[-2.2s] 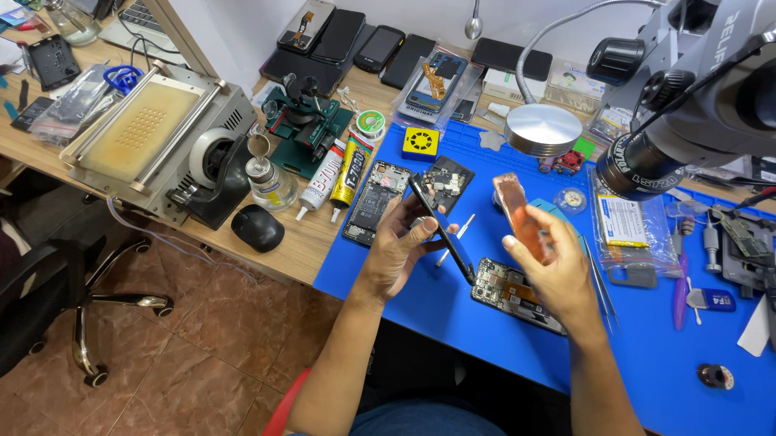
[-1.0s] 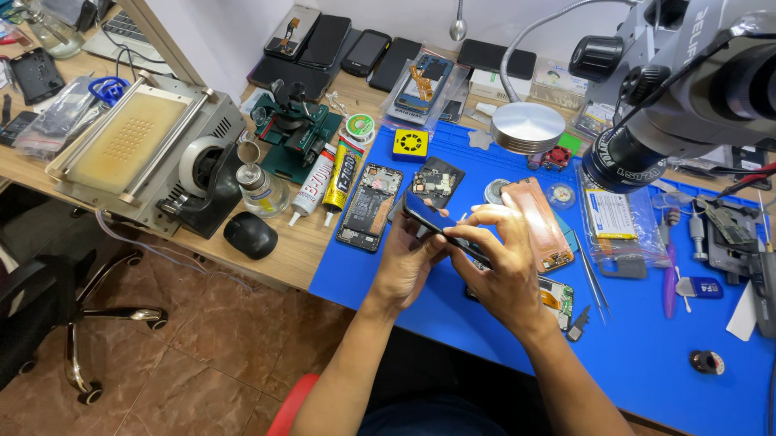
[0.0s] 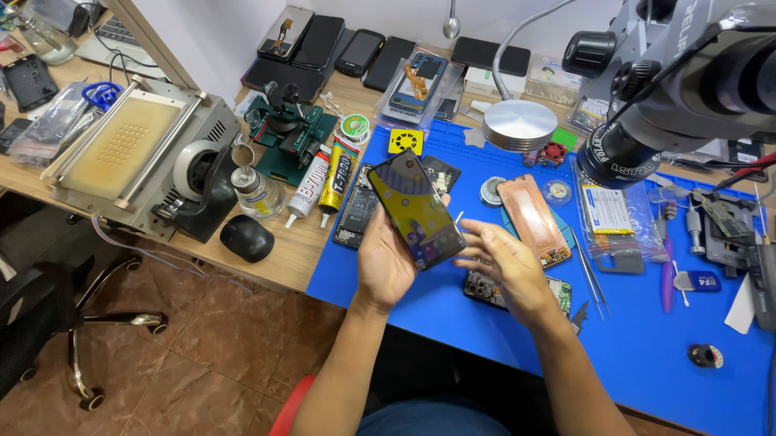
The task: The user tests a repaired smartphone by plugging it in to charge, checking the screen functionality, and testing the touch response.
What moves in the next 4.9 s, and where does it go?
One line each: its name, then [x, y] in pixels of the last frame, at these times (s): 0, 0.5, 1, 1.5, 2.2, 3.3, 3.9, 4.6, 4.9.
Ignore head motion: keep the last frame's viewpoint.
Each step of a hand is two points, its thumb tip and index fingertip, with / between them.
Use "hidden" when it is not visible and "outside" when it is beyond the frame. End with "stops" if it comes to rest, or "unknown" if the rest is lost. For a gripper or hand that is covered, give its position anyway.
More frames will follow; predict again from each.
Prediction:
black smartphone: [416, 210] [417, 215] [430, 242] [429, 241] [438, 241] [438, 239] [436, 244] [397, 250] [398, 240]
left hand: [383, 208]/[414, 188] [437, 231]/[407, 193] [443, 250]/[449, 220] [452, 245]/[450, 218] [457, 249]/[456, 219] [455, 245]/[453, 213] [455, 238]/[459, 219] [397, 246]/[412, 221] [400, 235]/[408, 211]
right hand: [487, 240]/[464, 229] [439, 274]/[432, 250] [473, 207]/[463, 194] [454, 206]/[448, 195] [463, 203]/[458, 199] [463, 207]/[459, 192] [471, 201]/[465, 194] [489, 194]/[494, 197] [515, 243]/[520, 248]

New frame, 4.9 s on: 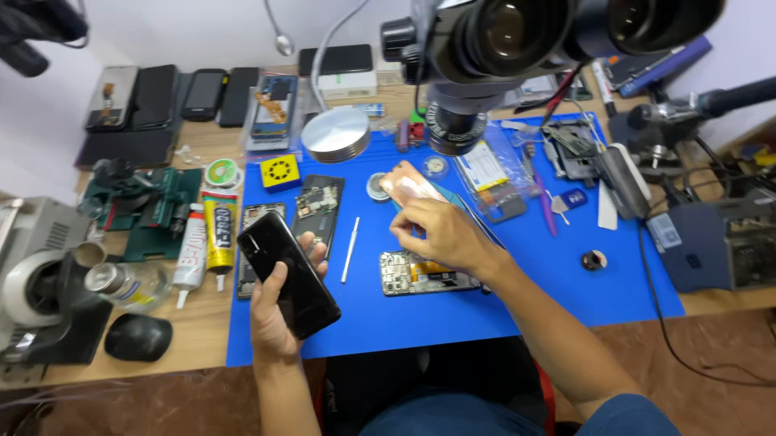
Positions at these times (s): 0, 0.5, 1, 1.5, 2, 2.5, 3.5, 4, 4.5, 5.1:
black smartphone: [289, 275] [348, 266] [367, 296] [399, 337] [339, 271] [359, 275] [351, 267] [359, 274] [345, 280] [351, 275]
left hand: [285, 271]/[290, 241] [349, 263]/[355, 237] [374, 293]/[384, 269] [403, 339]/[414, 321] [373, 292]/[360, 255] [392, 298]/[391, 266] [390, 289]/[372, 248] [396, 298]/[380, 255] [381, 302]/[364, 258] [378, 302]/[368, 253]
right hand: [399, 232]/[404, 235] [555, 260]/[562, 269] [560, 297]/[555, 293] [414, 296]/[402, 288] [409, 289]/[400, 275] [402, 286]/[400, 285] [411, 288]/[405, 281] [420, 293]/[420, 289] [409, 304]/[407, 294] [426, 311]/[424, 312]

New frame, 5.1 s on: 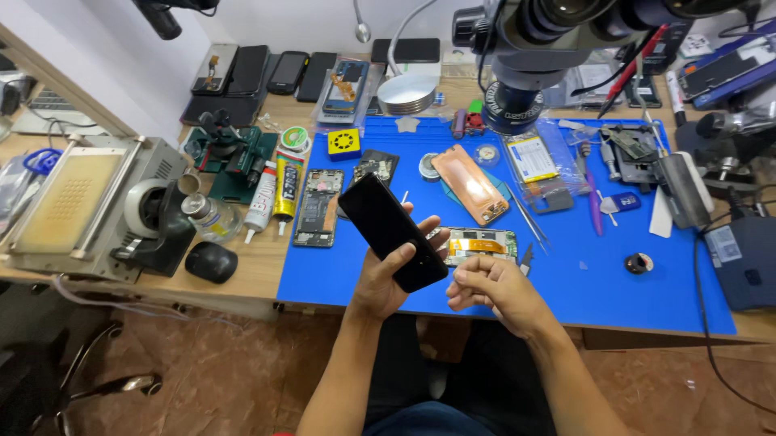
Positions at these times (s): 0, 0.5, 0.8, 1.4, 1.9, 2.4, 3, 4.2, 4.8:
black smartphone: [393, 233] [399, 250] [401, 255] [408, 257] [408, 257] [404, 256] [395, 252] [393, 258] [400, 273]
left hand: [415, 259]/[411, 216] [426, 269]/[423, 238] [422, 267]/[430, 241] [430, 270]/[432, 255] [429, 271]/[431, 259] [426, 267]/[429, 260] [419, 263]/[424, 261] [416, 258]/[417, 260] [411, 274]/[415, 262]
right hand: [457, 282]/[455, 285] [586, 265]/[587, 264] [583, 291]/[577, 283] [430, 263]/[425, 261] [429, 255]/[432, 257] [425, 255]/[427, 253] [415, 254]/[417, 247] [423, 254]/[422, 251] [438, 251]/[436, 252]

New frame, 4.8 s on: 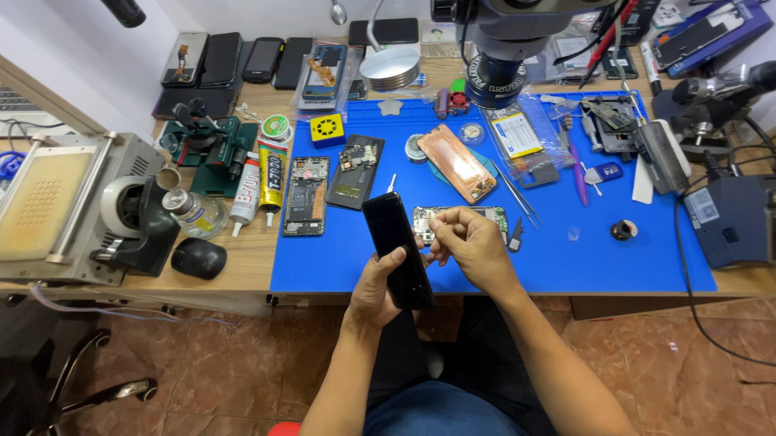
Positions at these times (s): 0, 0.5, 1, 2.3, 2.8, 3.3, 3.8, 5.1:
black smartphone: [398, 252] [404, 242] [426, 260] [400, 236] [401, 237] [403, 236] [401, 238] [387, 238]
left hand: [409, 253]/[411, 241] [414, 247]/[424, 236] [451, 274]/[449, 269] [416, 248]/[414, 219] [420, 249]/[420, 220] [420, 252]/[421, 221] [420, 250]/[415, 218] [396, 241]/[399, 215]
right hand: [434, 229]/[432, 230] [585, 227]/[589, 231] [504, 254]/[502, 222] [418, 236]/[420, 240] [419, 237]/[423, 234] [418, 239]/[421, 235] [421, 240]/[423, 236] [587, 226]/[591, 231]

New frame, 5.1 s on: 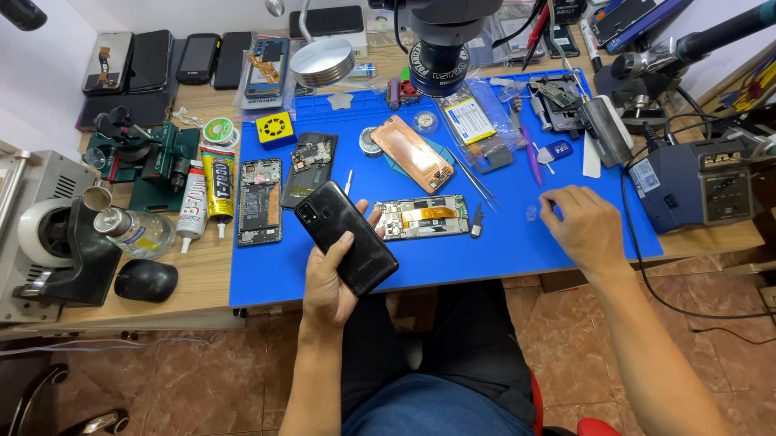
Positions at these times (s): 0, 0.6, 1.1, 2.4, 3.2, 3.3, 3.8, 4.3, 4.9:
black smartphone: [346, 239] [338, 235] [326, 240] [319, 237] [326, 238] [330, 236] [327, 239] [322, 231] [321, 229]
left hand: [355, 241]/[356, 214] [358, 244]/[345, 206] [372, 261]/[340, 211] [365, 254]/[327, 209] [372, 252]/[333, 208] [372, 251]/[335, 207] [367, 258]/[334, 205] [353, 245]/[330, 201] [337, 236]/[326, 201]
right hand: [544, 206]/[547, 210] [441, 249]/[434, 242] [378, 254]/[372, 244] [377, 250]/[374, 247] [384, 247]/[379, 245] [386, 246]/[384, 246] [393, 252]/[393, 255] [541, 204]/[543, 210] [496, 247]/[499, 247]

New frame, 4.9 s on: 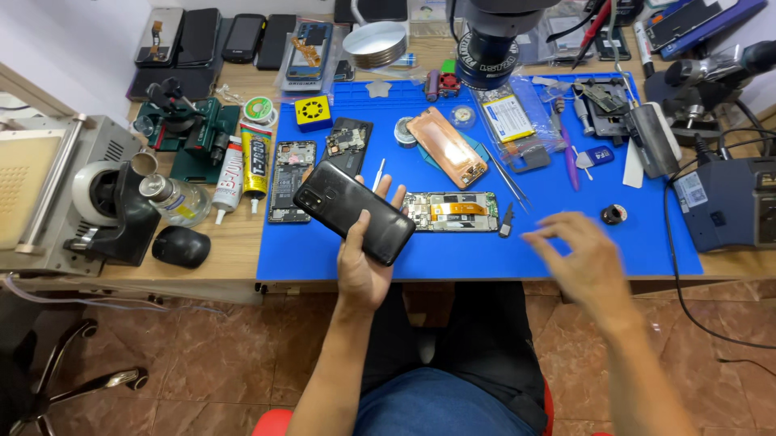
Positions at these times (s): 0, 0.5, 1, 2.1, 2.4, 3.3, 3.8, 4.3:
black smartphone: [354, 213] [393, 226] [394, 256] [400, 250] [401, 249] [398, 245] [398, 246] [399, 264]
left hand: [370, 221]/[360, 186] [393, 264]/[401, 242] [411, 257]/[414, 230] [416, 258]/[412, 218] [416, 258]/[411, 217] [414, 253]/[411, 216] [405, 247]/[406, 225] [401, 257]/[416, 245]
right hand: [527, 247]/[530, 247] [437, 204]/[429, 197] [425, 217]/[421, 199] [415, 216]/[414, 213] [417, 211]/[419, 207] [406, 217]/[409, 204] [418, 203]/[420, 201] [420, 204]/[423, 200]

